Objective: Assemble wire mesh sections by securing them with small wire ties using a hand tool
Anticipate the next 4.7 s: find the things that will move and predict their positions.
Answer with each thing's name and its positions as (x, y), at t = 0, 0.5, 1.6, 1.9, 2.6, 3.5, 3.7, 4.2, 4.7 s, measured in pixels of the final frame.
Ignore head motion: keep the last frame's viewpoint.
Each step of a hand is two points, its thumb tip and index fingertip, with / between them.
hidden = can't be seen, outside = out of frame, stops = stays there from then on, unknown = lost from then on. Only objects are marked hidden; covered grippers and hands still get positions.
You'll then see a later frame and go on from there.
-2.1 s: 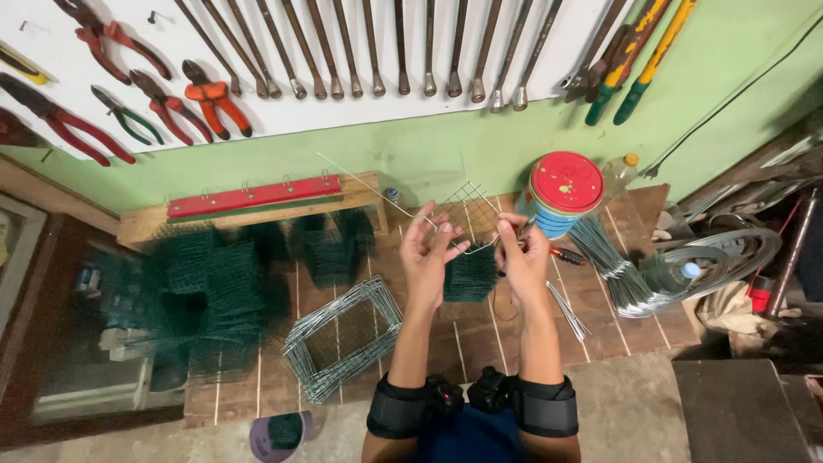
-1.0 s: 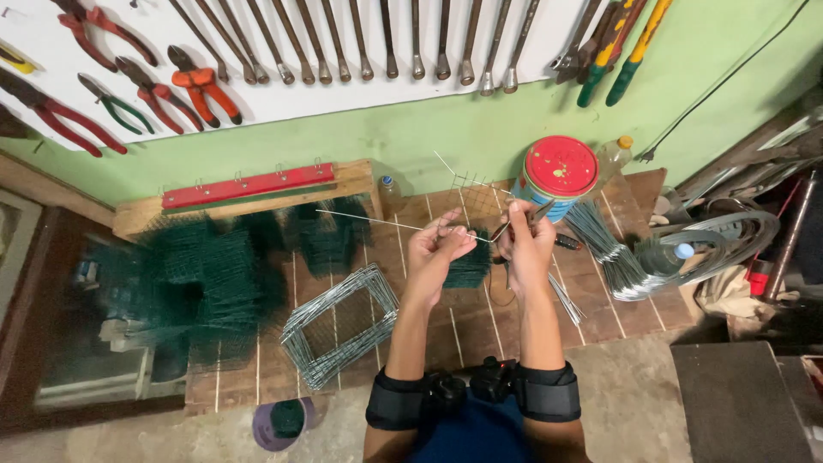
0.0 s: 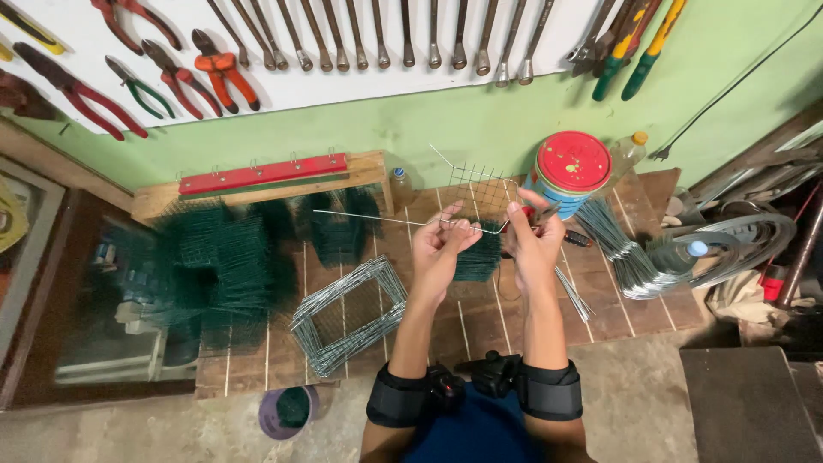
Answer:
wire mesh square with bent wire frame: (477, 199) (477, 201) (469, 196) (475, 196) (465, 197) (451, 187) (449, 187) (446, 188) (444, 183)
red-handled pliers: (536, 216) (538, 216) (528, 219) (532, 220) (523, 219) (505, 238) (505, 237) (498, 225) (501, 225)
left hand: (464, 223)/(462, 204) (465, 226)/(464, 209) (459, 223)/(457, 203) (465, 225)/(463, 204) (458, 226)/(455, 208) (444, 217)/(441, 200) (440, 216)/(439, 199) stops
right hand: (512, 207)/(518, 191) (516, 205)/(517, 192) (501, 213)/(510, 183) (511, 211)/(517, 182) (500, 208)/(503, 180) (494, 233)/(478, 214) (481, 231)/(475, 211) (476, 220)/(475, 212) (473, 216)/(476, 216)

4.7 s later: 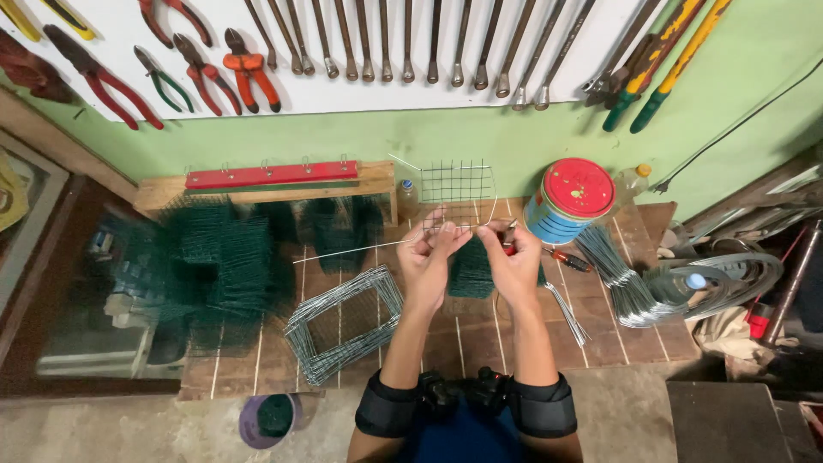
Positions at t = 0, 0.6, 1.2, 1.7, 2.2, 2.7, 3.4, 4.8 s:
wire mesh square with bent wire frame: (457, 195) (453, 201) (443, 216) (436, 215) (420, 208) (434, 215) (443, 210) (456, 227)
red-handled pliers: (509, 240) (502, 241) (481, 257) (472, 248) (471, 242) (461, 248) (470, 246) (472, 277)
left hand: (449, 225)/(446, 207) (449, 230)/(445, 212) (455, 248)/(440, 222) (444, 243)/(432, 225) (431, 237)/(418, 221) (443, 242)/(428, 223) (454, 242)/(437, 218) (466, 246)/(455, 226)
right hand: (482, 230)/(485, 230) (480, 235)/(482, 233) (471, 242)/(471, 242) (457, 242)/(456, 236) (462, 238)/(453, 222) (461, 241)/(458, 240) (469, 240)/(468, 243) (489, 250)/(473, 272)

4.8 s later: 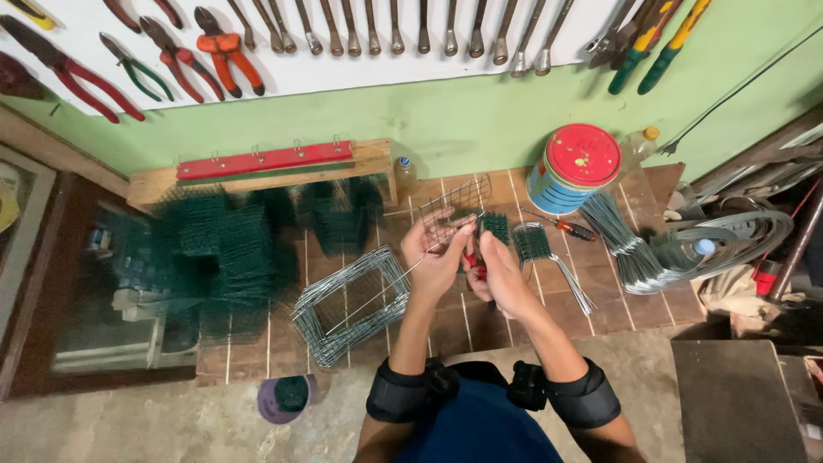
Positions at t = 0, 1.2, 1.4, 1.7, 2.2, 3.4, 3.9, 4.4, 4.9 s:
red-handled pliers: (473, 261) (475, 253) (475, 252) (471, 259) (469, 261) (490, 253) (483, 248) (475, 239) (475, 238)
left hand: (466, 229)/(453, 209) (464, 230)/(447, 207) (465, 234)/(449, 215) (460, 235)/(447, 217) (459, 234)/(445, 212) (455, 234)/(433, 202) (452, 235)/(430, 202) (457, 236)/(437, 207) (459, 237)/(431, 209)
right hand: (490, 232)/(473, 255) (486, 234)/(474, 260) (485, 238)/(467, 249) (482, 236)/(469, 261) (482, 234)/(469, 261) (468, 249)/(479, 228) (477, 244)/(478, 232) (474, 238)/(478, 242) (474, 239)/(480, 243)

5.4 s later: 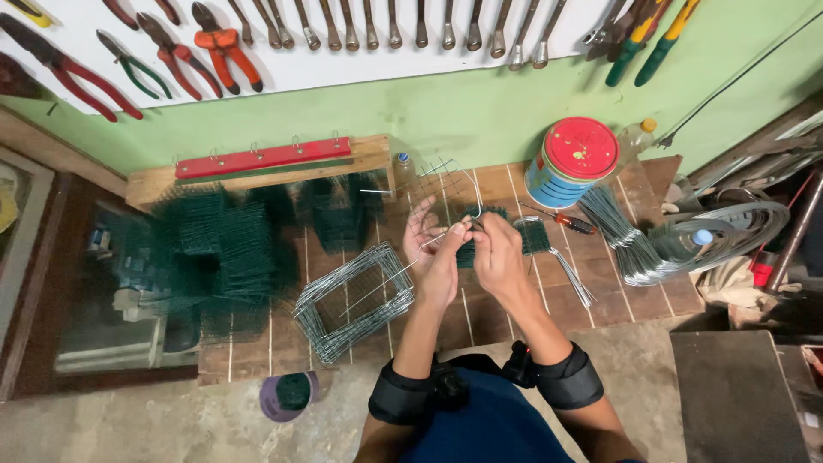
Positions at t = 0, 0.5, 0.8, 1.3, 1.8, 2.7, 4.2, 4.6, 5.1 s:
wire mesh square with bent wire frame: (446, 193) (452, 192) (462, 189) (479, 208) (460, 179) (487, 179) (499, 178) (501, 186) (459, 170)
red-handled pliers: (477, 228) (488, 225) (494, 220) (538, 203) (507, 220) (531, 220) (549, 228) (550, 229) (504, 223)
left hand: (461, 228)/(431, 199) (469, 227)/(444, 194) (471, 224)/(450, 193) (479, 239)/(469, 201) (467, 209)/(456, 187) (489, 217)/(475, 188) (506, 214)/(498, 199) (513, 216)/(501, 207) (478, 198)/(468, 203)
right hand: (477, 228)/(478, 230) (484, 223)/(491, 228) (483, 223)/(492, 216) (513, 192)/(509, 196) (499, 227)/(487, 212) (508, 227)/(508, 214) (517, 215)/(524, 216) (527, 215)/(528, 219) (508, 219)/(497, 212)

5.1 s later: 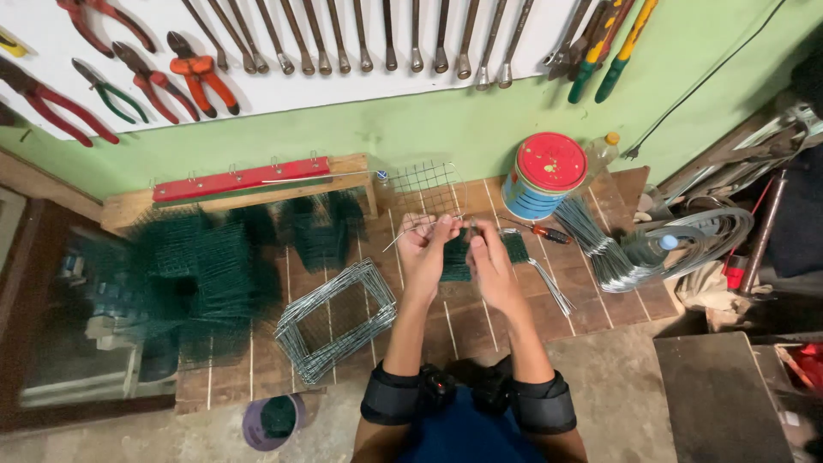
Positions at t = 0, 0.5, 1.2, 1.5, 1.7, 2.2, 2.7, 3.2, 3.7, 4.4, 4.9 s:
wire mesh square with bent wire frame: (426, 192) (425, 193) (426, 198) (426, 198) (429, 201) (427, 199) (437, 218) (416, 200) (427, 205) (429, 209) (425, 214)
red-handled pliers: (472, 240) (459, 237) (458, 243) (459, 247) (459, 248) (458, 248) (463, 268) (459, 240) (473, 222) (480, 226) (472, 246)
left hand: (445, 218)/(436, 223) (446, 219)/(434, 224) (448, 223)/(434, 228) (452, 225)/(436, 228) (451, 225)/(438, 227) (450, 225)/(435, 226) (452, 229)/(449, 227) (438, 230)/(421, 228) (438, 233)/(428, 236) (446, 241)/(434, 241) (448, 247)/(431, 244)
right hand: (476, 237)/(466, 231) (466, 229)/(456, 246) (463, 233)/(455, 255) (466, 233)/(455, 256) (466, 233)/(456, 257) (466, 231)/(456, 256) (469, 231)/(459, 262) (452, 239)/(463, 247) (455, 241)/(465, 224) (458, 244)/(475, 232) (457, 246)/(475, 246)

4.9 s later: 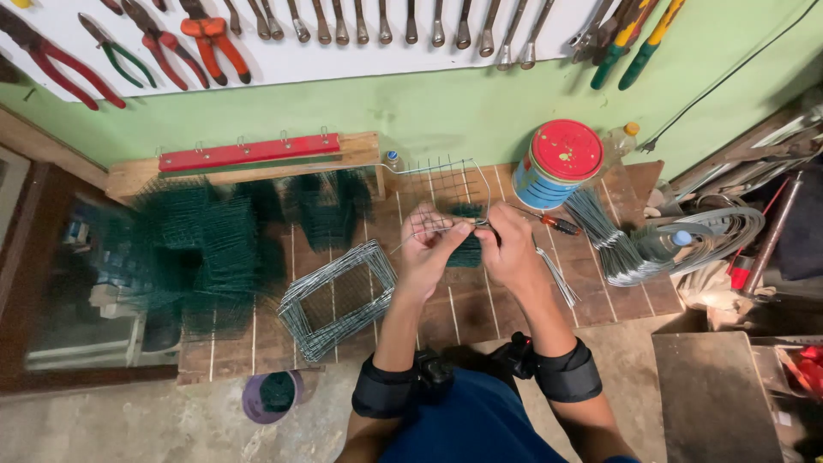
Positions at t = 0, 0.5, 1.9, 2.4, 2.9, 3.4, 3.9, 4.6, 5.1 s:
wire mesh square with bent wire frame: (441, 192) (448, 210) (459, 194) (436, 181) (438, 185) (449, 190) (460, 196) (462, 201) (451, 195)
red-handled pliers: (489, 226) (480, 232) (503, 228) (496, 248) (496, 261) (506, 213) (507, 215) (509, 223) (501, 233)
left hand: (463, 227)/(446, 223) (471, 225)/(467, 218) (466, 224)/(455, 223) (456, 215)/(443, 216) (460, 218)/(443, 216) (460, 218)/(447, 220) (467, 224)/(454, 223) (476, 231)/(460, 224) (462, 225)/(446, 220)
right hand: (474, 226)/(490, 226) (481, 226)/(466, 235) (488, 240)/(503, 210) (488, 260)/(475, 213) (465, 266)/(474, 216) (482, 235)/(489, 207) (481, 238)/(500, 220) (482, 240)/(507, 228) (478, 241)/(496, 218)

